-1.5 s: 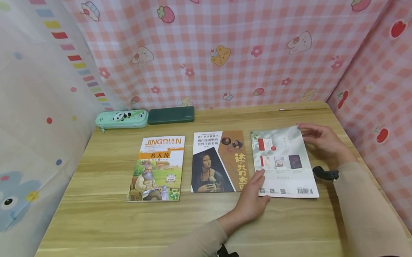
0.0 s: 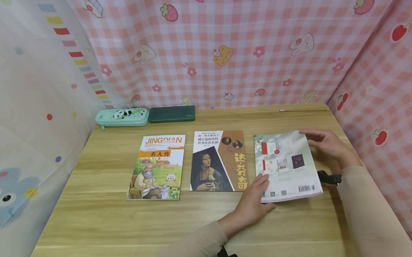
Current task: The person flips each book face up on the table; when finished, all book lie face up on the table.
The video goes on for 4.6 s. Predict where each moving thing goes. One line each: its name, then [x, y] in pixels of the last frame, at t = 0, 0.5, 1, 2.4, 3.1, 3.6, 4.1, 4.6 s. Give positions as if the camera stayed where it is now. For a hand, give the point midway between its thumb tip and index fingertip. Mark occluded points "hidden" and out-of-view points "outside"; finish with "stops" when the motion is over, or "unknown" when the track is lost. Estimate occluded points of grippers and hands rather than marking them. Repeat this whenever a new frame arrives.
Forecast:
white magazine: [287, 165] [285, 159] [283, 149] [271, 155] [271, 160] [272, 160] [272, 160] [280, 164]
left hand: [268, 189] [268, 181] [262, 173] [251, 178] [245, 173] [237, 153] [241, 155] [252, 171]
right hand: [295, 136] [294, 129] [294, 119] [282, 123] [280, 127] [291, 143] [295, 146] [294, 136]

